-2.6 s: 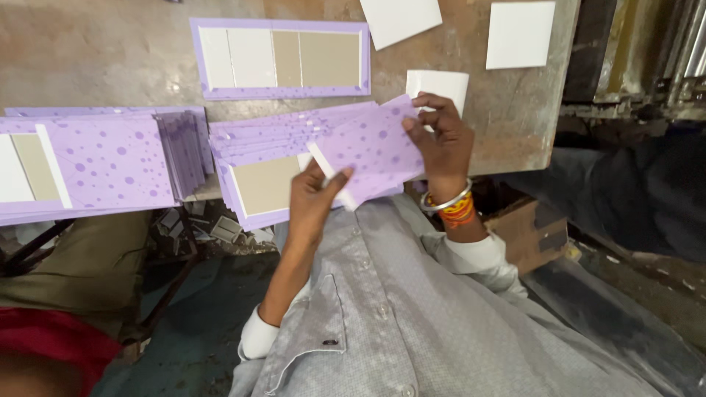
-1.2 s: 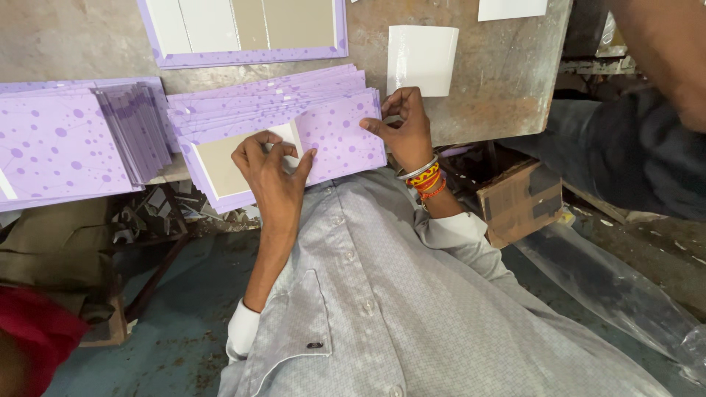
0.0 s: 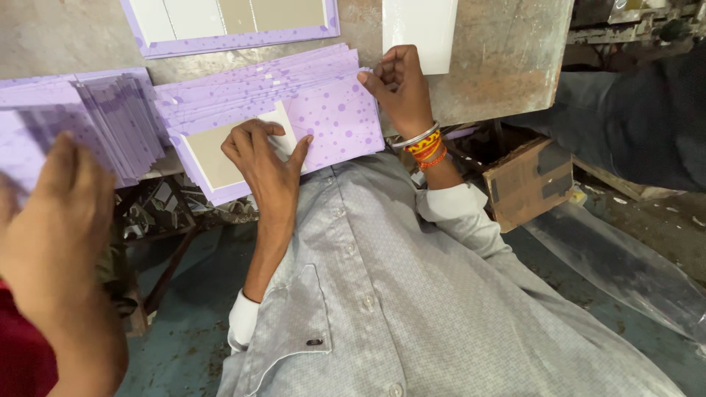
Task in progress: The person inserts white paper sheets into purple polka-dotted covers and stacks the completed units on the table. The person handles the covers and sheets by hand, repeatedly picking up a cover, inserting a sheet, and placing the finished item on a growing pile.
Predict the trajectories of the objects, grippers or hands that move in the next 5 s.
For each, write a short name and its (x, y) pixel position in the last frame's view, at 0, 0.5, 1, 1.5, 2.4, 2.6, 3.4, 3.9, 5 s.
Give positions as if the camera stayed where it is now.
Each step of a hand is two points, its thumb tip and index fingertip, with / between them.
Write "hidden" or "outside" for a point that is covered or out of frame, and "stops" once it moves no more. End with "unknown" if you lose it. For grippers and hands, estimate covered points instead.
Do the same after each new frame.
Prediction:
purple polka-dotted sheet: (331, 125) (324, 126) (329, 129) (336, 117) (311, 145) (311, 145) (311, 145) (311, 145) hidden
purple cover with white and tan panels: (234, 15) (234, 15) (234, 15) (234, 15) outside (236, 15) (295, 143) (255, 34) (298, 153)
left hand: (313, 143)/(281, 133) (311, 142)/(271, 121) (310, 145)/(267, 120) (303, 144)/(269, 122) (275, 137)/(250, 114) (198, 154)/(145, 147) (272, 156)/(233, 126) (265, 141)/(145, 103) (289, 136)/(264, 76)
right hand: (361, 80)/(386, 62) (385, 129)/(404, 93) (366, 108)/(387, 73) (376, 85)/(393, 54) (312, 44)/outside (361, 101)/outside (369, 178)/(338, 105) (348, 151)/(401, 19) (385, 142)/(432, 88)

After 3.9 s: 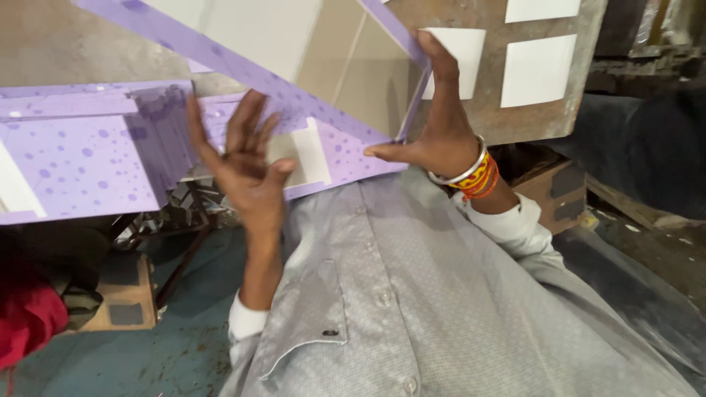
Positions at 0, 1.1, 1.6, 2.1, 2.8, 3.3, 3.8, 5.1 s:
purple cover with white and tan panels: (298, 50) (323, 159) (322, 145) (325, 143) (329, 129) (326, 127) (324, 129) (294, 147)
purple polka-dotted sheet: hidden hidden hidden hidden hidden outside hidden (342, 128)
left hand: (295, 145)/(192, 106) (315, 143)/(296, 87) (307, 127)/(287, 81) (306, 127)/(291, 91) (303, 101)/(282, 78) (302, 98)/(280, 77) (297, 98)/(272, 78) (325, 141)/(315, 122)
right hand: (369, 159)/(427, 40) (403, 154)/(452, 105) (389, 150)/(433, 95) (392, 142)/(432, 83) outside outside unknown

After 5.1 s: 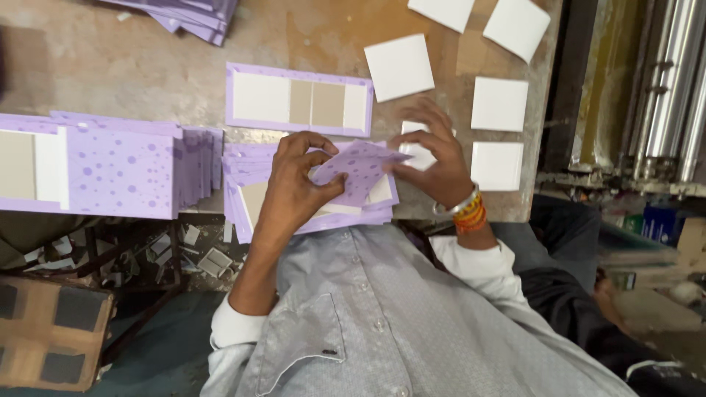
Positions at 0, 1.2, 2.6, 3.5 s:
left hand: (340, 181)/(334, 165) (338, 188)/(324, 184) (335, 191)/(318, 190) (338, 188)/(320, 189)
right hand: (390, 169)/(404, 139) (381, 185)/(396, 179) (388, 190)/(393, 160) (383, 186)/(397, 158)

